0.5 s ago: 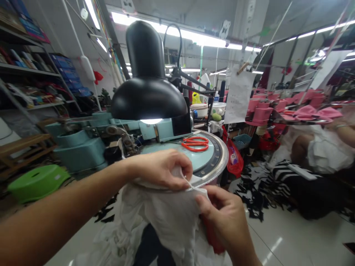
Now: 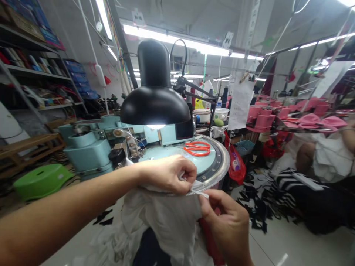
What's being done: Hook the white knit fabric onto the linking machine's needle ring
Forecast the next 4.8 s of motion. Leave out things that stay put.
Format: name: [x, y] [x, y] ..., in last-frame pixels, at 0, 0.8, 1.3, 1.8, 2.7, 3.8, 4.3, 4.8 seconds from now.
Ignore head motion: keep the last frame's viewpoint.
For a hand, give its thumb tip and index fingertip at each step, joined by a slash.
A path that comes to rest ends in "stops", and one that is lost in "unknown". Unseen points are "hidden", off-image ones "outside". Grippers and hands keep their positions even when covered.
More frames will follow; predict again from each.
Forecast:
white knit fabric panel: [169, 218] [173, 216] [172, 215] [174, 214] [147, 208] [135, 224] [114, 231] [133, 209]
red-handled scissors: [194, 149] [194, 149] [194, 149] [194, 149] [188, 147] [211, 207] [200, 194] [170, 164]
left hand: [187, 189]/[186, 188] [191, 190]/[189, 188] [192, 187]/[189, 187] [195, 187]/[190, 187] [184, 171]/[179, 170] [185, 176]/[179, 171] [166, 174]/[163, 170] unknown
right hand: [201, 197]/[199, 198] [203, 195]/[203, 196] [204, 195]/[203, 195] [205, 191]/[200, 194] [188, 146]/[190, 144] [198, 214]/[212, 193] [190, 203]/[207, 184] [171, 186]/[175, 188]

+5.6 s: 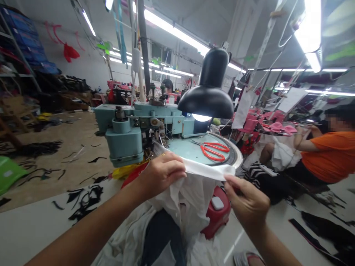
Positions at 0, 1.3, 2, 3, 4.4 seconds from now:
left hand: [184, 174]/[185, 173] [181, 173]/[181, 172] [183, 175]/[183, 173] [190, 176]/[189, 173] [191, 173]/[192, 172]
right hand: [226, 181]/[223, 175] [217, 180]/[224, 183] [220, 180]/[219, 188] [218, 175]/[216, 183] [225, 170]/[224, 181]

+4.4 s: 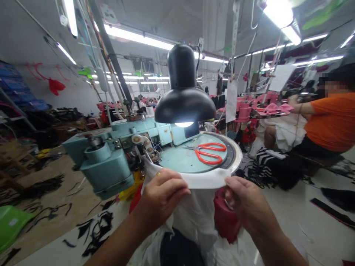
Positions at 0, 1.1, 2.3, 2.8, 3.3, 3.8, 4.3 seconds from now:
white knit fabric panel: [193, 207] [191, 205] [195, 204] [213, 206] [218, 204] [210, 195] [209, 195]
left hand: [187, 189]/[188, 189] [193, 189]/[193, 188] [209, 164]/[202, 168] [223, 169]/[220, 175] [216, 187]/[226, 181] [216, 188]/[225, 181] [218, 192]/[223, 186]
right hand: [226, 177]/[227, 188] [226, 178]/[227, 190] [237, 187]/[233, 199] [238, 183]/[235, 182] [226, 175]/[226, 186] [225, 177]/[228, 190] [224, 175]/[225, 186]

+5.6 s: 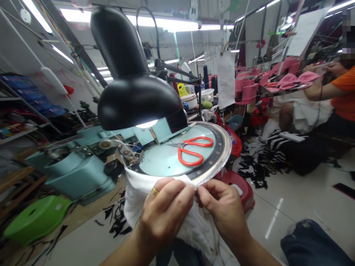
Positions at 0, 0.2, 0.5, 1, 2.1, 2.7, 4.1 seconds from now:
white knit fabric panel: [175, 211] [171, 227] [134, 247] outside [98, 265] [111, 261] [159, 241]
left hand: [189, 196]/[194, 191] [183, 201]/[189, 198] [154, 197]/[155, 194] [161, 205]/[161, 205] [166, 204]/[164, 204] [174, 202]/[173, 201] [184, 173]/[179, 179]
right hand: [196, 188]/[196, 197] [194, 190]/[193, 195] [200, 192]/[199, 200] [183, 198]/[190, 208] [184, 197]/[190, 209] [190, 192]/[193, 203] [194, 193]/[196, 203]

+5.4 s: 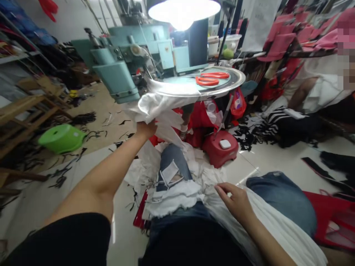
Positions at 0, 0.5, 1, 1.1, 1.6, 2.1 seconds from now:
white knit strip with ragged edge: [176, 190] [174, 192] [179, 182] [180, 182] [188, 183] [190, 166]
right hand: [218, 188]/[217, 191] [186, 180]/[187, 179] [197, 172]/[197, 177] [198, 171]/[198, 176] [193, 172]/[192, 175] [209, 154]/[210, 160]

